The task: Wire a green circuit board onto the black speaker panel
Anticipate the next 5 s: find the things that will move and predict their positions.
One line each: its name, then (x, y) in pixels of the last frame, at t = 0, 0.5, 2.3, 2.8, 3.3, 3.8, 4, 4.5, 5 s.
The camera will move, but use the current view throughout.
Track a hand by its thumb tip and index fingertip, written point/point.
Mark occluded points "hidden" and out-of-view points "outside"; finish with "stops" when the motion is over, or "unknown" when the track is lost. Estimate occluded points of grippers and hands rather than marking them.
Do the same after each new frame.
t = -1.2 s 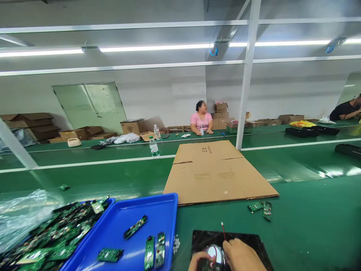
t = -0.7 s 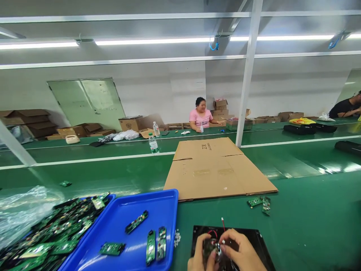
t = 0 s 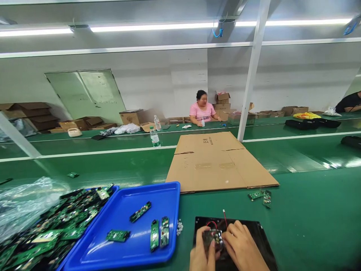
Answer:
green circuit board: (212, 239) (212, 239) hidden hidden (215, 239) (215, 239) (216, 239) (218, 243) (219, 244)
red and black wire with white connector: (226, 218) (226, 218) (226, 218) (230, 226) hidden hidden hidden hidden hidden
right hand: (227, 236)/(223, 243) (229, 241)/(224, 244) (223, 230)/(222, 226) (231, 233)/(230, 238) (230, 241)/(227, 250) (232, 240)/(232, 249) (234, 241)/(230, 248) (233, 243)/(229, 253) (225, 244)/(221, 243)

